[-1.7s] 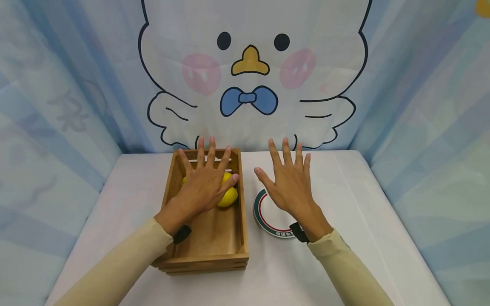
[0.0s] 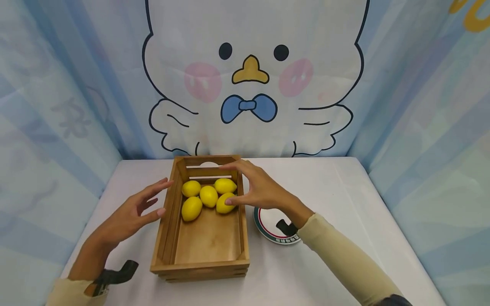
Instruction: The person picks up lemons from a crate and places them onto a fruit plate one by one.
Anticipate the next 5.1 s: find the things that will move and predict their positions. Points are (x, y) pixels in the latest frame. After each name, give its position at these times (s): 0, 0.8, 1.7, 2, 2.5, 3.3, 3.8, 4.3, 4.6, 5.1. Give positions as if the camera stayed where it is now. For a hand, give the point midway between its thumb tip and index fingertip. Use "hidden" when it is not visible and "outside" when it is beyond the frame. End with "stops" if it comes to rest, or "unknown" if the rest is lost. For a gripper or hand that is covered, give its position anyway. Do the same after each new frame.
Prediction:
yellow lemon: (225, 203) (225, 203) (225, 203) (225, 203) (227, 204) (228, 205) (229, 205) (229, 205) (229, 207) (223, 213)
right hand: (224, 184) (219, 198) (218, 201) (220, 203) (223, 206) (226, 208) (227, 207) (227, 207) (226, 210) (222, 214)

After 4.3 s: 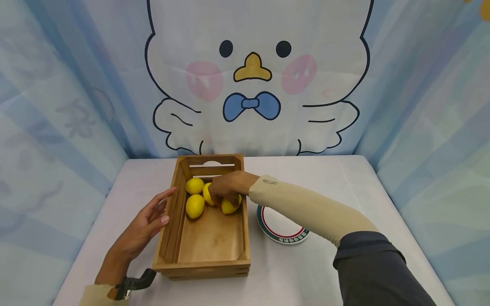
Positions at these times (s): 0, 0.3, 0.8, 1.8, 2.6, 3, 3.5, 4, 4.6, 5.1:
yellow lemon: (231, 204) (231, 206) (224, 212) (213, 210) (209, 193) (215, 187) (219, 181) (239, 175) (261, 173) (275, 178)
right hand: (230, 205) (229, 208) (224, 213) (211, 207) (210, 187) (216, 181) (222, 176) (242, 169) (265, 168) (278, 174)

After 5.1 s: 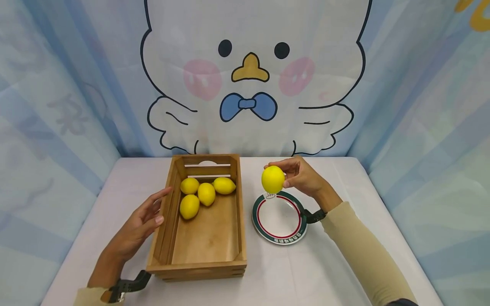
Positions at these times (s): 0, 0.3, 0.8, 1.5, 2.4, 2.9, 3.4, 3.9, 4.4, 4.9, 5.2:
yellow lemon: (273, 179) (277, 183) (280, 186) (277, 192) (275, 196) (271, 198) stops
right hand: (275, 175) (278, 177) (282, 181) (277, 189) (274, 195) (270, 196) (270, 196) (272, 198) (274, 193) (271, 183) (267, 180)

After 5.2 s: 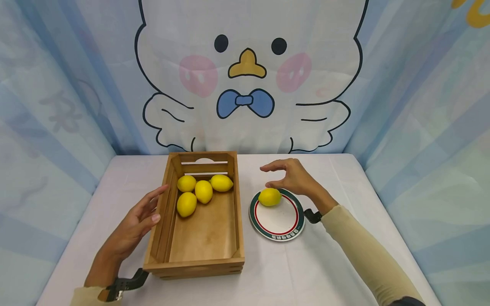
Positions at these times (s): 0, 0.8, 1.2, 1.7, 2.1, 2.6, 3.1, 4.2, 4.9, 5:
right hand: (264, 178) (241, 169) (228, 170) (220, 173) (216, 179) (211, 182) (203, 186) (201, 191) (203, 194) (205, 194)

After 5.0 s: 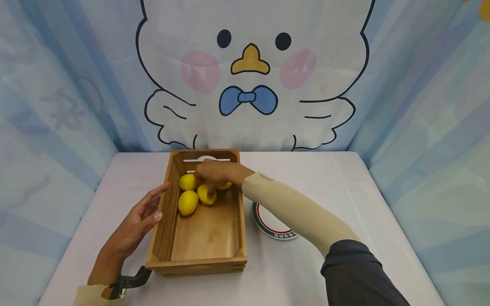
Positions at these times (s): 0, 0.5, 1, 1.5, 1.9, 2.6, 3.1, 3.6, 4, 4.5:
yellow lemon: (207, 194) (209, 196) (210, 196) (213, 199) (217, 204) (217, 210) (211, 212) (207, 210) stops
yellow lemon: (226, 184) (226, 184) (226, 184) hidden hidden (229, 191) (223, 199) stops
right hand: (207, 192) (202, 194) (204, 194) (209, 201) (214, 205) (214, 211) (207, 211) stops

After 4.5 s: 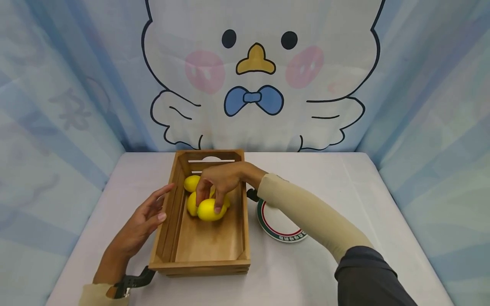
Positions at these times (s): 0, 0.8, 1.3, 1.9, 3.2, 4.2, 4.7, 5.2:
yellow lemon: (211, 210) (209, 209) (210, 203) (219, 198) (247, 185) (272, 185) (283, 190) (291, 195)
right hand: (209, 209) (206, 208) (209, 202) (219, 195) (250, 181) (274, 183) (285, 187) (293, 191)

